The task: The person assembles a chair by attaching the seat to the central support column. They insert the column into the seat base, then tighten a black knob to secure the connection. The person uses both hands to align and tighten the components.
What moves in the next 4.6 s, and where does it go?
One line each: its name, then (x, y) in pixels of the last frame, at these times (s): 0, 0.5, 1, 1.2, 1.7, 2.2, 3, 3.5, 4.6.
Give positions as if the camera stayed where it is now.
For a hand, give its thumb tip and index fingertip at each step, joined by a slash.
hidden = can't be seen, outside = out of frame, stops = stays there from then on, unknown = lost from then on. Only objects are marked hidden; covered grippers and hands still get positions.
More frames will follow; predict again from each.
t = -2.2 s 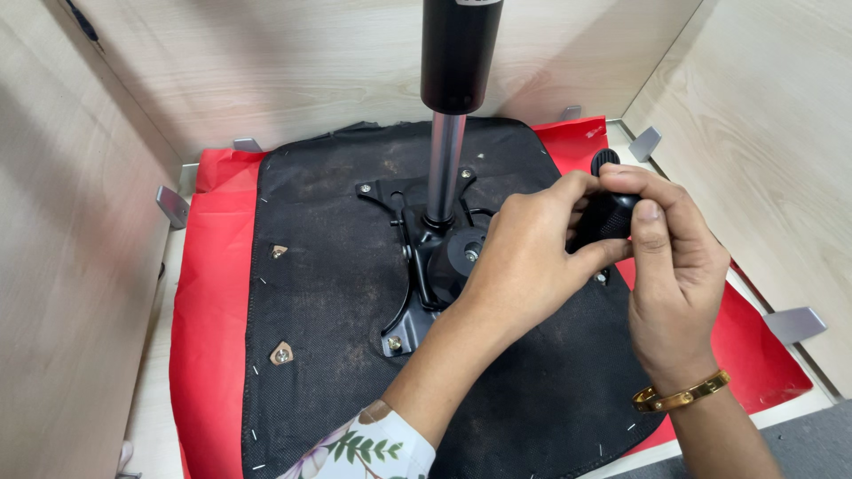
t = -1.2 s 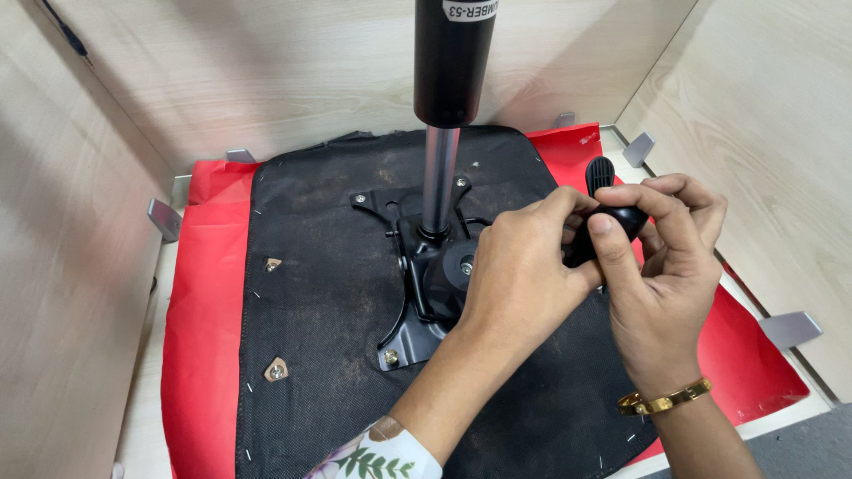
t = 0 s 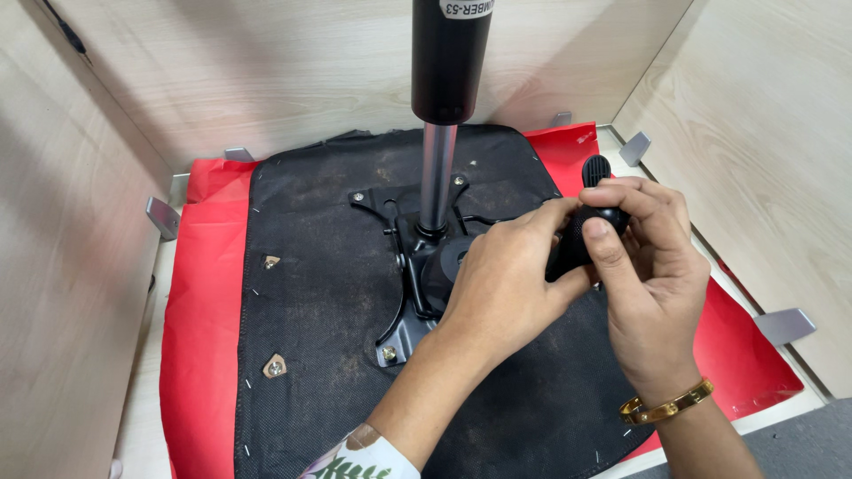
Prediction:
black-handled screwdriver: (572, 247) (572, 255) (578, 252) (578, 253) (589, 261) (578, 262) (571, 266) (578, 257) (585, 268)
left hand: (600, 271)/(582, 212) (602, 270)/(568, 228) (591, 274)/(573, 226) (589, 263)/(570, 224) (569, 336)/(551, 264) (524, 328)/(519, 318) (535, 324)/(516, 308) (542, 326)/(532, 303) (608, 272)/(588, 225)
right hand: (590, 225)/(593, 197) (586, 230)/(585, 207) (602, 231)/(599, 216) (576, 241)/(606, 220) (608, 236)/(640, 199) (585, 243)/(627, 204) (592, 238)/(613, 209) (633, 230)/(622, 202) (599, 244)/(632, 222)

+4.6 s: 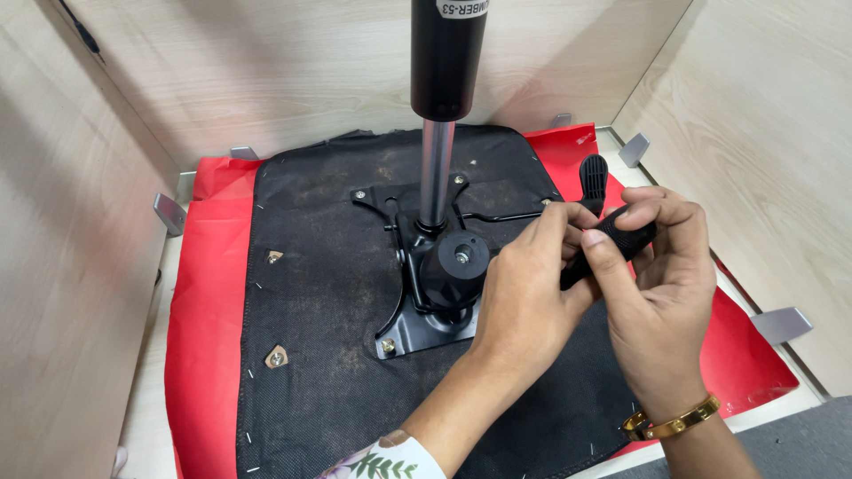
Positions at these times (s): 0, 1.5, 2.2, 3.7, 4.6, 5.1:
black-handled screwdriver: (583, 263) (582, 254) (577, 255) (582, 271) (581, 158) (509, 130)
left hand: (606, 267)/(587, 221) (599, 286)/(576, 232) (584, 309)/(550, 269) (576, 311)/(561, 273) (505, 235)/(511, 228) (496, 233)/(497, 232)
right hand: (597, 240)/(630, 218) (603, 231)/(617, 193) (597, 235)/(611, 190) (628, 249)/(625, 195) (614, 129)/(661, 97) (519, 98)/(546, 72)

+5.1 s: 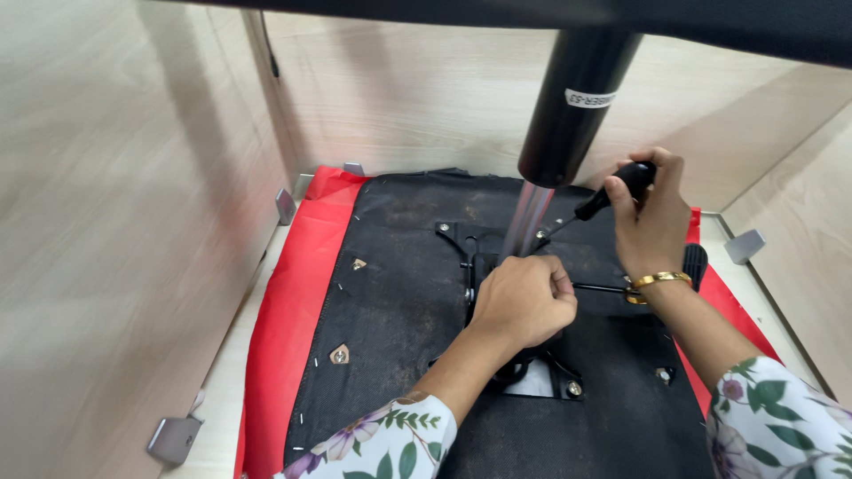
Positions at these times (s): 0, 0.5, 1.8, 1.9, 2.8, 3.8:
black-handled screwdriver: (596, 202) (714, 219) (665, 321) (665, 322) (671, 332) (658, 338)
left hand: (563, 294)/(563, 294) (559, 299)/(558, 293) (562, 312)/(550, 308) (561, 313)/(549, 309) (567, 313)/(557, 306) (645, 374)/(640, 330)
right hand: (613, 176)/(644, 158) (788, 166)/(818, 143) (694, 284)/(714, 249) (694, 285)/(717, 250) (710, 304)/(733, 267) (697, 331)/(705, 279)

